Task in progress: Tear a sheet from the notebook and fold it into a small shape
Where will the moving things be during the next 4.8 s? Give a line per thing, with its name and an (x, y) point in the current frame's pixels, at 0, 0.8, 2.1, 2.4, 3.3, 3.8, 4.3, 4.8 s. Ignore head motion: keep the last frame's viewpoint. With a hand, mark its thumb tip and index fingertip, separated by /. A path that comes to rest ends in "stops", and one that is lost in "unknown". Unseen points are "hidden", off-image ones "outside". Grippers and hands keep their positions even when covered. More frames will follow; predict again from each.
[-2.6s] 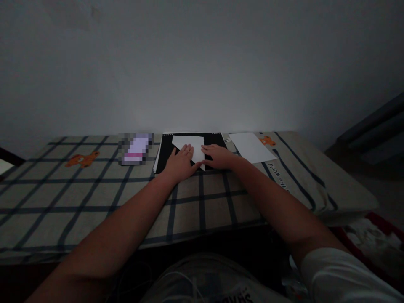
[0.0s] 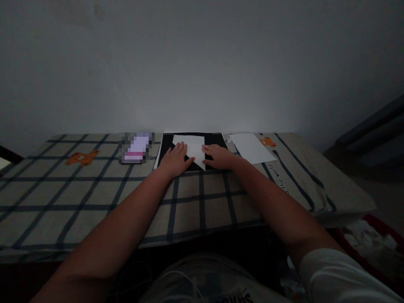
left hand: (194, 158)/(187, 145) (188, 154)/(184, 145) (176, 143)/(178, 138) (173, 142)/(175, 132) (183, 150)/(181, 143) (192, 158)/(183, 145) (190, 155)/(187, 146) (194, 156)/(190, 145)
right hand: (203, 162)/(201, 150) (203, 162)/(201, 150) (203, 162)/(200, 150) (203, 162)/(200, 151) (203, 162)/(201, 150) (203, 162)/(200, 150) (207, 150)/(203, 146) (202, 160)/(199, 154)

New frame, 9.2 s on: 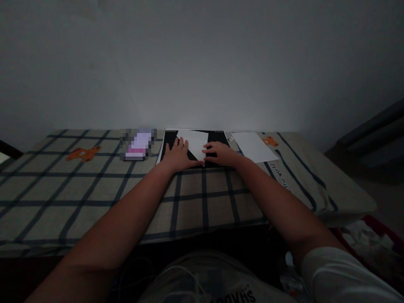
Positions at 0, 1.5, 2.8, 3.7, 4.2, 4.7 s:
left hand: (202, 161)/(187, 140) (200, 159)/(190, 144) (198, 157)/(189, 143) (195, 153)/(187, 142) stops

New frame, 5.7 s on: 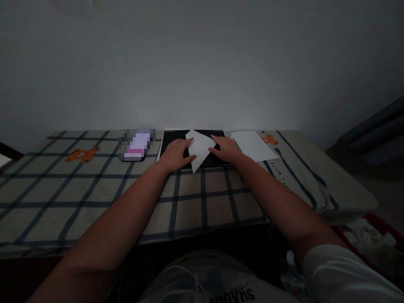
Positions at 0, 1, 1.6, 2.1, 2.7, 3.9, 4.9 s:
left hand: (196, 156)/(193, 139) (197, 158)/(196, 149) (196, 158)/(197, 150) (196, 157)/(196, 150) (196, 157)/(196, 150) (198, 153)/(203, 152) (185, 133)/(192, 138)
right hand: (210, 149)/(211, 135) (214, 146)/(215, 133) (216, 145)/(215, 132) (214, 145)/(210, 132) (217, 143)/(207, 132) (212, 138)/(210, 138) (210, 142)/(210, 145)

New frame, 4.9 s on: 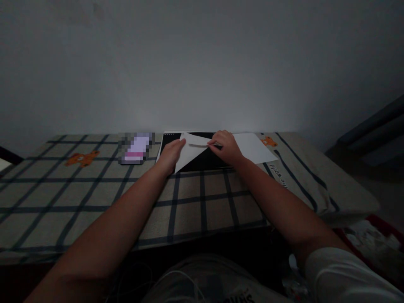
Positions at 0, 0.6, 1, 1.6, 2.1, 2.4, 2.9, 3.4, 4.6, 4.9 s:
folded white paper: (191, 149) (193, 151) (195, 150) (195, 151) (195, 152) (195, 152) (197, 155) (200, 172) (207, 178) (208, 178)
left hand: (184, 136)/(191, 141) (193, 145)/(189, 136) (194, 147)/(191, 134) (192, 144)/(192, 145) (193, 144)/(193, 145) (192, 142)/(192, 146) (191, 146)/(188, 150) (200, 154)/(200, 157) (203, 157)/(201, 161) (203, 158)/(200, 162)
right hand: (209, 144)/(209, 147) (209, 141)/(209, 136) (211, 138)/(209, 143) (213, 137)/(212, 142) (213, 138)/(213, 142) (213, 139)/(214, 142) (212, 139)/(212, 141) (206, 149)/(206, 151) (203, 151)/(206, 155) (203, 151)/(206, 156)

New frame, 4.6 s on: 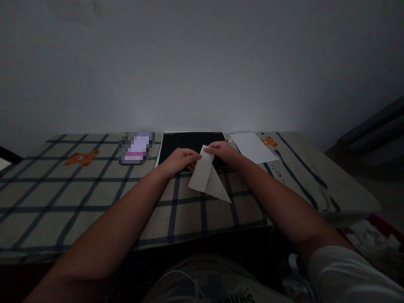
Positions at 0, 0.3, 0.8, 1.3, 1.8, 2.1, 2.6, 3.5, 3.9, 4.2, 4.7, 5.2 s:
folded white paper: (208, 178) (208, 178) (207, 177) (207, 180) (209, 176) (210, 173) (210, 160) (196, 155) (199, 162) (200, 164) (201, 164) (202, 167)
left hand: (203, 157)/(201, 161) (203, 158)/(200, 162) (201, 155)/(200, 159) (201, 157)/(196, 161) (203, 157)/(200, 162) (205, 163)/(202, 165) (203, 158)/(199, 161) (192, 144)/(191, 148) (198, 150)/(196, 155) (199, 152)/(197, 158) (199, 151)/(194, 159) (201, 154)/(196, 161)
right hand: (203, 151)/(206, 155) (203, 151)/(206, 156) (203, 149)/(206, 156) (202, 152)/(203, 156) (204, 147)/(206, 151) (206, 144)/(207, 149) (215, 135)/(215, 139) (211, 152)/(210, 155) (207, 155)/(208, 158) (204, 154)/(205, 158) stops

